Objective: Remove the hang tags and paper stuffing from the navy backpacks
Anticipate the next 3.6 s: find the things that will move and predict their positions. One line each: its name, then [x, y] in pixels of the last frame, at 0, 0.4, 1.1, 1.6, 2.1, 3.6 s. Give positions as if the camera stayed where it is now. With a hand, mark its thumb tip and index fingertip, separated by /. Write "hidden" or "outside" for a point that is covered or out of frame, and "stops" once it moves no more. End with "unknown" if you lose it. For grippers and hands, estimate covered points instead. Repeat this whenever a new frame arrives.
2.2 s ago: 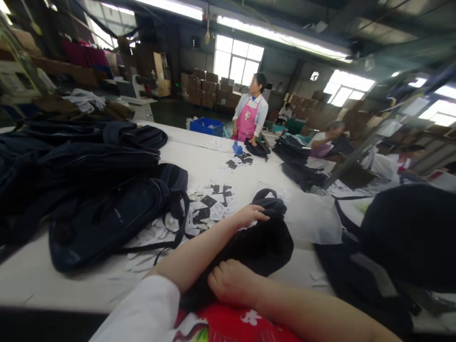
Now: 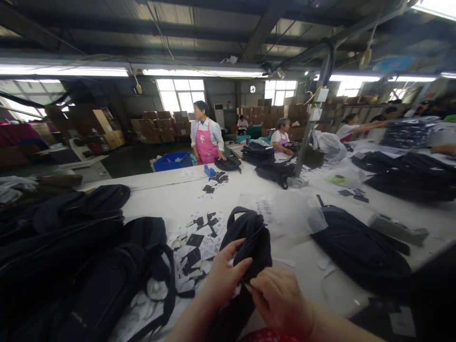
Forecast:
navy backpack: [244, 261] [245, 273] [228, 294] [219, 301] [254, 254] [225, 257]
left hand: [252, 257]/[247, 240] [241, 283]/[249, 251] outside/[197, 304] [202, 314]/[214, 284] [195, 236]/[194, 234] [202, 278]/[206, 277]
right hand: [255, 286]/[256, 293] [254, 285]/[254, 291] [266, 258]/[269, 265] [260, 267]/[255, 228] [268, 216]/[274, 213] [255, 269]/[246, 266]

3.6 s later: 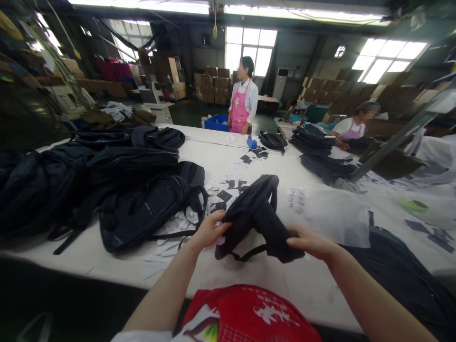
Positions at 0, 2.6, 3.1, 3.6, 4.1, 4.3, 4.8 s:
navy backpack: [255, 217] hidden hidden [206, 258] [211, 271] stops
black and white hang tag bunch: hidden [231, 206] [241, 198] [275, 210] [273, 200] [273, 212] [274, 206]
right hand: [283, 239]/[271, 233] [235, 201]/[231, 198] [244, 191]/[243, 194] [283, 183]/[285, 188] [285, 187]/[285, 193] [295, 188]/[294, 190] [287, 209]/[286, 201]

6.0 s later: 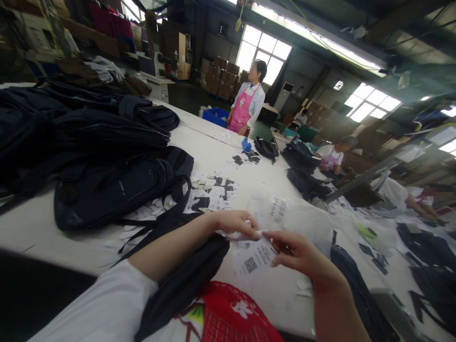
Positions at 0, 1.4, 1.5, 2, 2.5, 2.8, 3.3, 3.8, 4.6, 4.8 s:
navy backpack: [182, 271] [182, 271] [182, 271] [182, 271] [182, 271] [182, 271] [189, 266] [173, 279] [191, 259] [194, 259]
black and white hang tag bunch: [253, 256] [261, 267] [258, 268] [252, 265] [248, 272] [249, 271] [252, 246] [233, 270] [248, 236] [249, 237]
left hand: [260, 238]/[257, 239] [260, 240]/[261, 244] [260, 243]/[260, 245] [263, 248]/[261, 249] [257, 267]/[265, 262] [257, 265]/[263, 260] [218, 219]/[217, 216] [183, 291]/[181, 280] [244, 238]/[240, 240] [248, 246]/[242, 244]
right hand: [273, 262]/[264, 235] [285, 261]/[285, 263] [282, 261]/[282, 262] [274, 257]/[271, 256] [273, 257]/[272, 261] [297, 237]/[300, 253] [265, 257]/[264, 229] [219, 277]/[214, 248] [240, 238]/[243, 217] [242, 245]/[241, 220]

